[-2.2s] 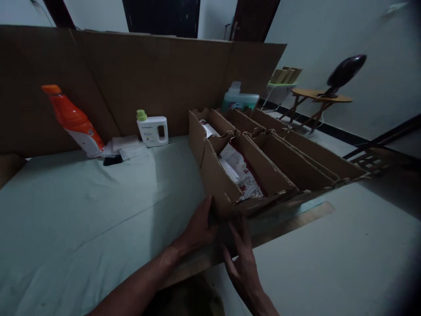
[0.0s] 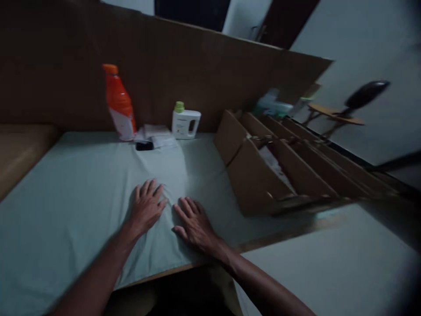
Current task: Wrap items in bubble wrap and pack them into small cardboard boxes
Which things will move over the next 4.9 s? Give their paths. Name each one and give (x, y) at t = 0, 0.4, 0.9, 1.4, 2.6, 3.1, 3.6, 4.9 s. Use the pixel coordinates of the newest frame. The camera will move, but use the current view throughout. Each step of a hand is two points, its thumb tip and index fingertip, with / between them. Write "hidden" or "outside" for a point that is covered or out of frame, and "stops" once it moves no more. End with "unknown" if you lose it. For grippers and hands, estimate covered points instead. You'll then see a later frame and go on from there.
bubble wrap piece: hidden hidden (258, 175) (258, 175) hidden hidden (198, 158) (150, 121)
left hand: (165, 198)/(164, 186) (162, 203)/(157, 190) (155, 211)/(149, 196) (155, 211)/(149, 196) (162, 217)/(162, 206) (207, 223)/(206, 205) (179, 177)/(178, 175) (176, 181)/(177, 176)
right hand: (173, 229)/(174, 207) (171, 255)/(168, 227) (172, 265)/(169, 236) (172, 267)/(168, 240) (305, 217)/(285, 208) (288, 167)/(290, 170) (206, 145)/(208, 148) unknown

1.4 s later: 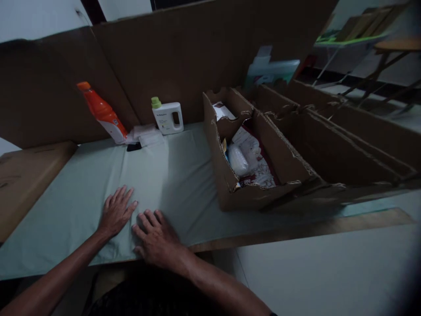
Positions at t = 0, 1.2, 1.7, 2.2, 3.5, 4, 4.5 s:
bubble wrap piece: (237, 160) hidden hidden (170, 150) (131, 124) stops
left hand: (133, 202)/(132, 190) (138, 207)/(142, 198) (175, 213)/(180, 196) (157, 170)/(159, 169) (157, 174)/(161, 170) stops
right hand: (132, 250)/(134, 227) (192, 198)/(189, 191) (248, 145)/(248, 149) (157, 135)/(160, 138) unknown

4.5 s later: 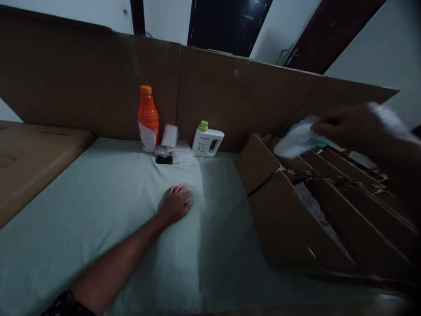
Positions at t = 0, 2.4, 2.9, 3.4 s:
bubble wrap piece: (296, 140) (185, 142) stops
left hand: (189, 202)/(192, 194) (208, 204)/(205, 197) (208, 204)/(208, 196) (209, 205)/(209, 198)

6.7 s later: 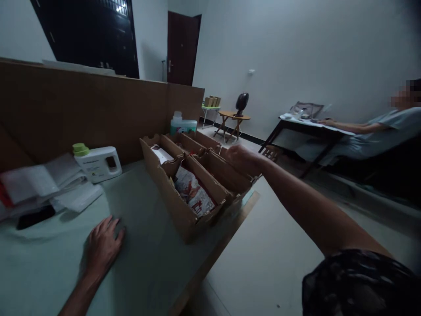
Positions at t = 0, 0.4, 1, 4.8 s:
bubble wrap piece: hidden hidden (139, 158) (63, 211)
right hand: (227, 160)/(225, 160) (232, 169)/(227, 171) (131, 147)/(133, 151) unknown

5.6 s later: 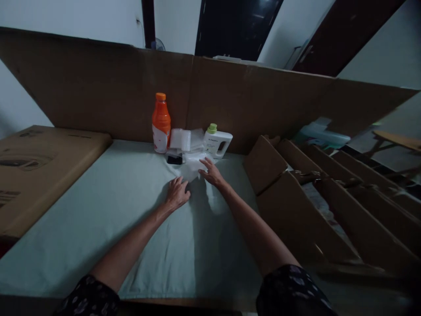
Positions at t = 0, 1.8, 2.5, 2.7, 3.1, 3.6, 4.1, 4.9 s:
small cardboard box with snack bags: (316, 221) (316, 221) (316, 221) (316, 221) (316, 221) (313, 228) (234, 236) (167, 204)
black smartphone: (174, 160) (177, 160) (122, 172) (122, 169) (115, 174) stops
left hand: (187, 192)/(188, 184) (183, 169)/(173, 156) (127, 182)/(110, 172) (132, 180)/(122, 167) (196, 190)/(196, 182) (181, 226)/(183, 211) (159, 256)/(152, 223) (153, 233)/(148, 221)
right hand: (199, 172)/(199, 162) (196, 179)/(196, 168) (196, 179)/(197, 166) (202, 176)/(201, 168) (204, 180)/(200, 175) (314, 231)/(319, 227) (283, 294)/(264, 290) (215, 236)/(206, 219)

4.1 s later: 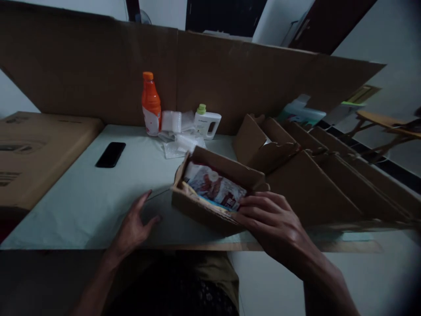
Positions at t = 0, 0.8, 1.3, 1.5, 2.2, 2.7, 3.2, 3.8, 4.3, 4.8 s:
small cardboard box with snack bags: (217, 191) (162, 178) (162, 188) (160, 186) (163, 172) (186, 162) (185, 163) (184, 163) (187, 149) (187, 149)
bubble wrap piece: (187, 142) (187, 142) (190, 141) (210, 141) (234, 165) (234, 165) (229, 174) (195, 221) (195, 221) (200, 218)
left hand: (158, 213)/(150, 191) (151, 199)/(147, 192) (153, 204)/(153, 203) (153, 204)/(154, 200) (154, 197)/(143, 184) (168, 185)/(161, 171) (159, 197)/(152, 184) (161, 190)/(151, 174) (163, 175)/(156, 160) (180, 233)/(185, 235)
right hand: (248, 220)/(234, 219) (205, 199)/(197, 187) (198, 149)/(192, 144) (222, 149)/(220, 145) (199, 194)/(199, 175) (209, 181)/(206, 172) (228, 187)/(226, 189) (214, 187)/(217, 176) (210, 177)/(210, 167) (224, 197)/(218, 196)

